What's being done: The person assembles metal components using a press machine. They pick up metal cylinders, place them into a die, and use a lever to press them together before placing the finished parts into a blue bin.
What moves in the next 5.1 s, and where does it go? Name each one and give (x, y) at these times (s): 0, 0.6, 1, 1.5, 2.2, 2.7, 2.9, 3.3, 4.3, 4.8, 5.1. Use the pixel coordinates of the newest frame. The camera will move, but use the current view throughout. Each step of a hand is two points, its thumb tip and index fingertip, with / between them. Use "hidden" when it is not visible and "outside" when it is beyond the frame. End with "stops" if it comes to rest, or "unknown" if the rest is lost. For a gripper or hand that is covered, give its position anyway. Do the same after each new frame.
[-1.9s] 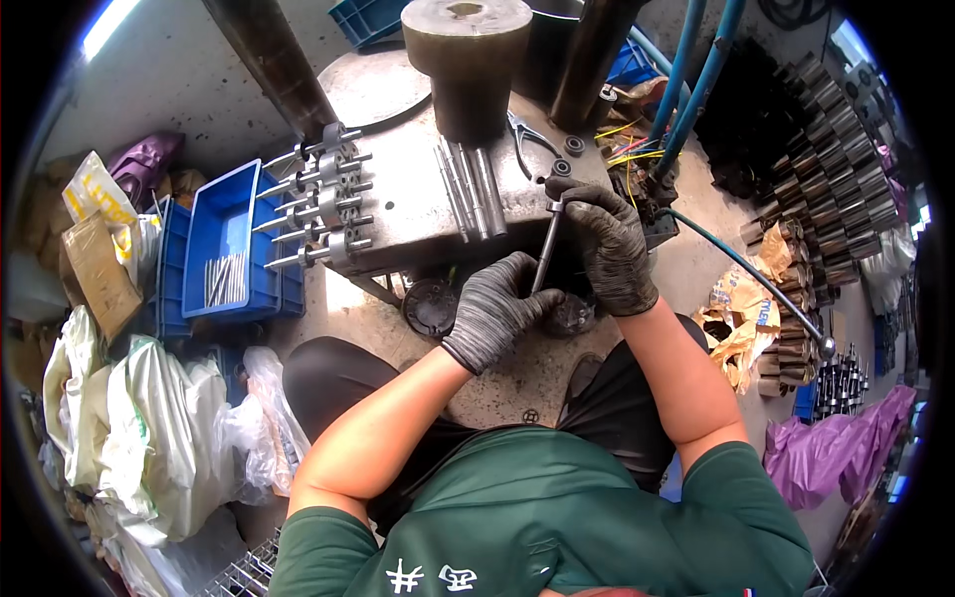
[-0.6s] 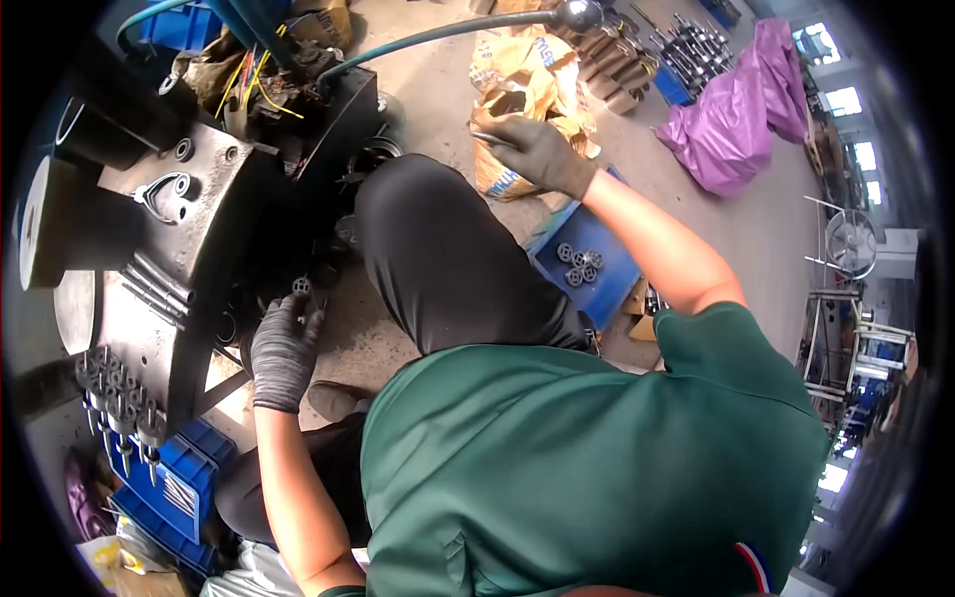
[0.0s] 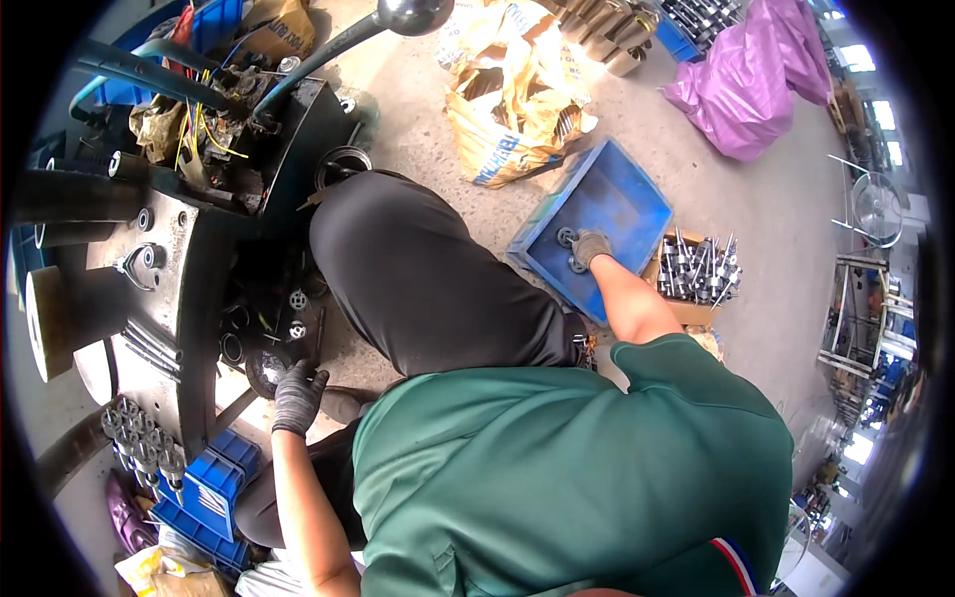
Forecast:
steel shaft: hidden hidden hidden (600, 263) (212, 422) (221, 367) (223, 366) (205, 371) (169, 428) stops
small ball bearing: hidden hidden hidden hidden hidden (244, 326) (245, 330) (208, 329) (175, 365) stops
slotted metal rotor cylinder: hidden hidden hidden (575, 239) (165, 332) (101, 324) (125, 287) (168, 314) (209, 389) (218, 389) (222, 392)
left hand: (324, 375)/(315, 364) (324, 379)/(314, 371) (332, 380)/(322, 373) (333, 359)/(321, 350) (287, 344)/(275, 307) (278, 332)/(280, 320) (277, 331)/(282, 324) (233, 331)/(241, 319) (208, 397)/(217, 373) (217, 399)/(217, 382) (214, 399)/(221, 386)
right hand: (574, 243)/(579, 239) (556, 235)/(567, 232) (560, 236)/(580, 234) (568, 226)/(567, 233) (160, 340)/(161, 276) (89, 296)/(87, 266) (116, 266)/(123, 249) (169, 295)/(156, 283) (236, 402)/(183, 382) (250, 391)/(191, 393) (252, 396)/(194, 395)

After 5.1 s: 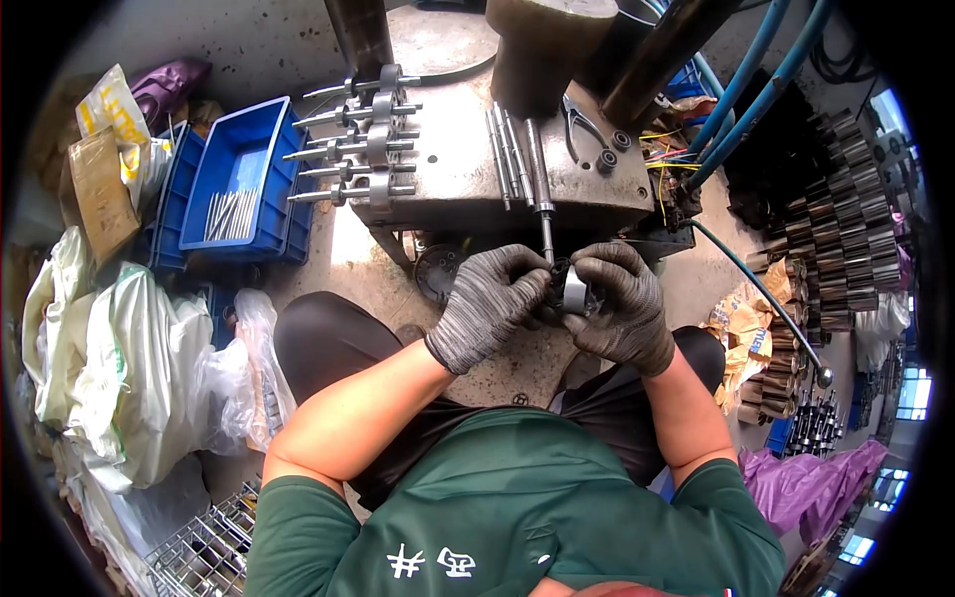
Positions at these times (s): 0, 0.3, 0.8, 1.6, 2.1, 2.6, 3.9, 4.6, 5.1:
steel shaft: (546, 230) (546, 230) (546, 230) (547, 241) (543, 245) (592, 273) outside outside outside
small ball bearing: (545, 207) (545, 207) (545, 207) (549, 209) (547, 211) (570, 240) hidden hidden hidden
slotted metal rotor cylinder: (579, 291) (610, 264) (632, 230) outside outside outside stops
thin slotted metal disc: hidden (555, 292) (524, 335) (485, 386) stops
steel sleeve tube: (537, 160) (537, 160) (537, 160) (537, 160) (542, 162) (565, 181) outside outside outside
blue lever with ball knob: (764, 287) (764, 287) (764, 287) (764, 287) (764, 287) (764, 287) (781, 243) (724, 302) (725, 305)
left hand: (547, 271)/(549, 274) (539, 274)/(543, 273) (533, 326)/(528, 314) (568, 247)/(558, 226) (573, 244)/(572, 240) (561, 244)/(564, 196) outside outside outside
right hand: (576, 320)/(586, 265) (635, 296)/(619, 229) (663, 237)/(637, 204) outside outside (778, 268)/(785, 247) (835, 200)/(840, 184) (727, 402)/(735, 394) (726, 398)/(735, 398)

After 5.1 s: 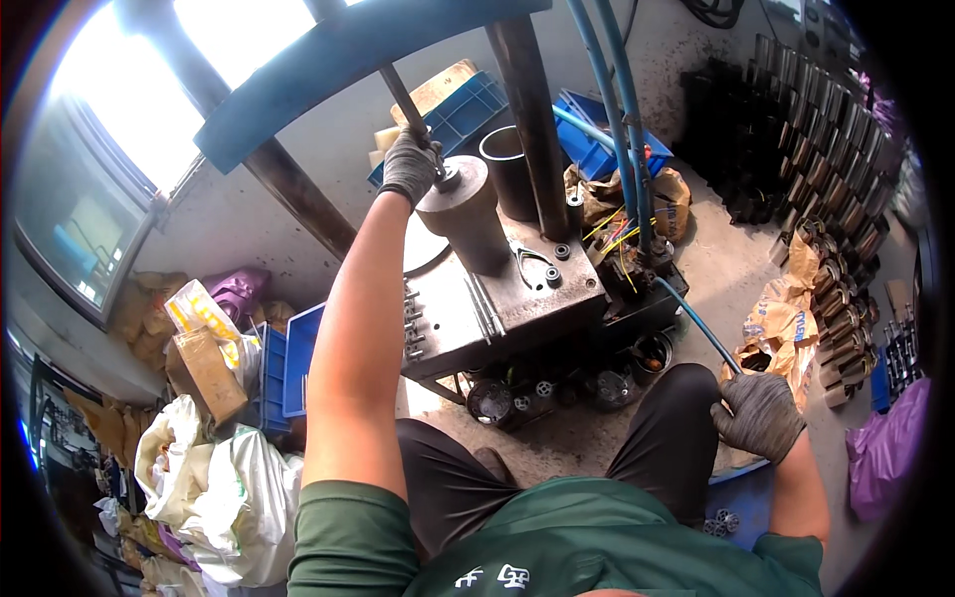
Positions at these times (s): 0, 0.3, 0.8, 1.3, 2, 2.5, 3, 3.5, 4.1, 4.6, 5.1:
blue lever with ball knob: (704, 328) (705, 316) (701, 281) (700, 291) (701, 320) (702, 320) (705, 324) (706, 323) (704, 322) (701, 238) (695, 216)
left hand: (433, 148)/(429, 133) (430, 148)/(426, 136) (439, 149)/(442, 151) (439, 149)/(442, 151) (441, 149)/(445, 151) (426, 141)/(436, 146) (428, 144)/(437, 145) (430, 148)/(440, 151) (430, 150)/(440, 152) (434, 145)/(437, 144) (440, 144)/(440, 138)
right hand: (720, 409)/(733, 404) (727, 386)/(724, 365) (729, 249)/(725, 230) (734, 297)/(727, 267) (725, 391)/(722, 370) (726, 395)/(725, 381) (723, 405)/(728, 393) (727, 403)/(730, 388) (731, 393)/(729, 379) (705, 146)/(703, 128) (683, 120)/(683, 50)

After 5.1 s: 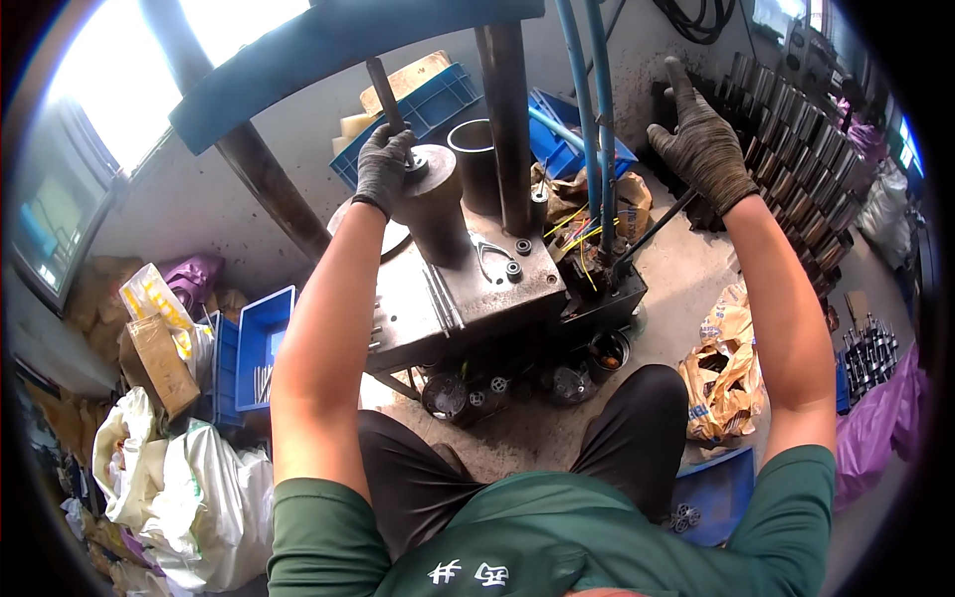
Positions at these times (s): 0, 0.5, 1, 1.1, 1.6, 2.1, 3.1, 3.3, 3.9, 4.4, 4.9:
steel shaft: hidden (484, 315) (504, 356) (507, 358) (370, 310) (272, 272) (323, 265) stops
slotted metal rotor cylinder: (415, 167) (493, 332) (509, 364) (512, 365) (384, 312) (287, 266) (338, 259) stops
steel sleeve tube: (385, 96) (424, 239) (458, 299) stops
blue lever with ball knob: (666, 218) (682, 273) (676, 305) stops
steel shaft: (436, 301) (436, 301) (436, 301) (436, 301) (436, 301) (436, 301) (436, 301) (436, 301) (418, 292) (516, 328) (519, 331)
small ball bearing: (513, 269) (513, 269) (513, 269) (513, 269) (513, 269) (513, 269) (514, 267) (519, 274) (548, 254) (505, 292) (497, 303)
left hand: (413, 130)/(413, 124) (464, 279)/(491, 291) (488, 319)/(505, 333) (489, 317)/(508, 334) (497, 379)/(495, 372) (296, 263)/(304, 263) (450, 344)/(449, 321) (438, 329)/(437, 314) (438, 302)/(432, 294) (527, 361)/(527, 356) (529, 366)/(529, 360)
right hand: (662, 125)/(671, 59) (697, 234)/(699, 205) (551, 343)/(567, 336) (541, 337)/(558, 334) (529, 314)/(531, 319) (513, 361)/(536, 364) (518, 282)/(520, 264) (519, 283)/(527, 272) (560, 256)/(558, 242) (531, 296)/(522, 278) (532, 297)/(519, 286)

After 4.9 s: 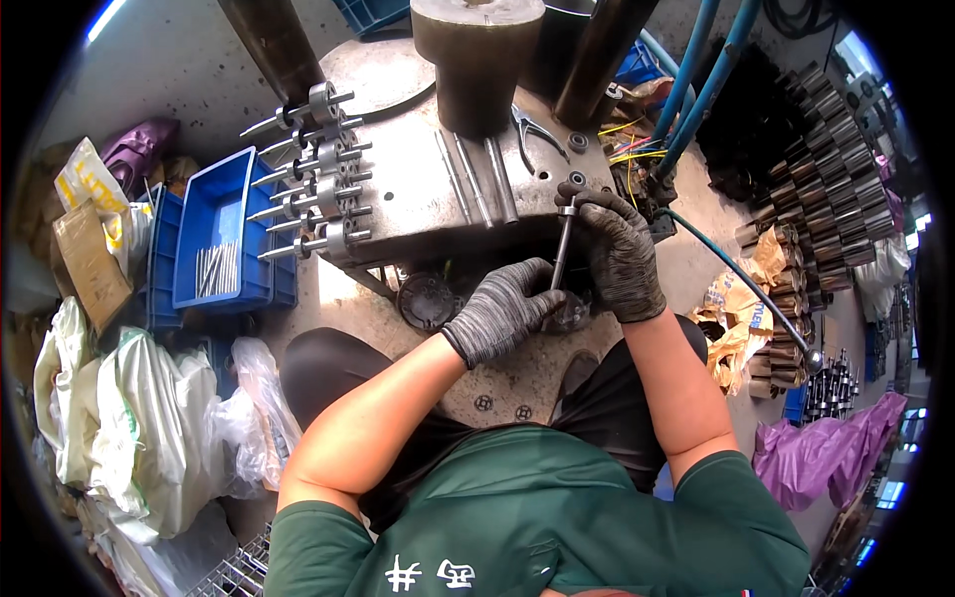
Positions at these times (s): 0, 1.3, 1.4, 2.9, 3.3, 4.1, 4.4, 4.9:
steel shaft: (563, 249) (674, 273) (684, 287) hidden hidden hidden (624, 500) (743, 429)
slotted metal rotor cylinder: hidden hidden hidden hidden hidden hidden (639, 478) (748, 381)
left hand: (560, 295)/(556, 285) (528, 321)/(526, 297) (521, 326)/(520, 302) (440, 342)/(438, 331) (443, 340)/(444, 328) (445, 346)/(443, 333) (461, 343)/(459, 332) (519, 339)/(523, 320)
right hand: (591, 210)/(576, 191) (670, 293)/(665, 262) (681, 303)/(676, 272) (643, 462)/(644, 468) (621, 460)/(618, 467) (614, 461)/(614, 466) (641, 468)/(634, 471) (767, 393)/(746, 360)

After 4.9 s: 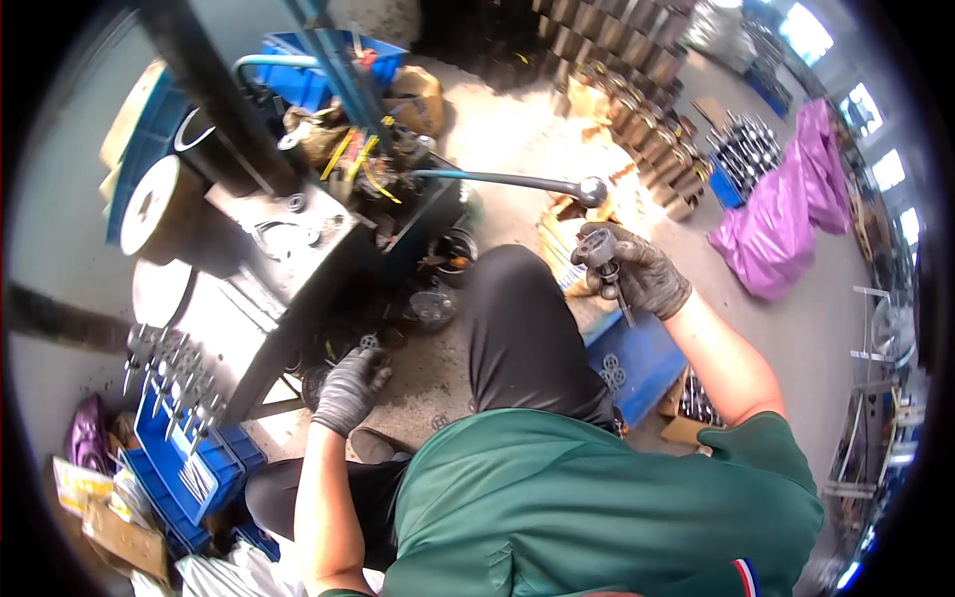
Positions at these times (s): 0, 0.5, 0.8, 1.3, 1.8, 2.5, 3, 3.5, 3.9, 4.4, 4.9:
steel shaft: (619, 298) (361, 329) (350, 332) (325, 325) (321, 325) (279, 342) stops
small ball bearing: hidden (373, 314) (362, 327) (324, 313) (304, 301) (276, 319) stops
slotted metal rotor cylinder: (597, 248) (338, 283) (300, 223) (332, 237) (331, 275) (327, 365) (328, 375) (325, 366) (332, 371) (327, 349) (327, 369)
left hand: (388, 371)/(382, 354) (403, 344)/(402, 318) (392, 343)/(395, 330) (354, 324)/(359, 319) (325, 322)/(334, 314) (346, 382)/(315, 349) (322, 389)/(318, 364) (320, 385)/(315, 361) (316, 376)/(318, 370) (323, 369)/(313, 353) (290, 355)/(293, 353)
right hand: (624, 243)/(584, 230) (355, 293)/(338, 260) (315, 215)/(303, 205) (341, 226)/(329, 233) (342, 275)/(333, 266) (336, 368)/(329, 347) (338, 375)/(327, 355) (330, 339)/(322, 350) (336, 349)/(328, 361) (332, 350)/(321, 334) (334, 367)/(322, 356)

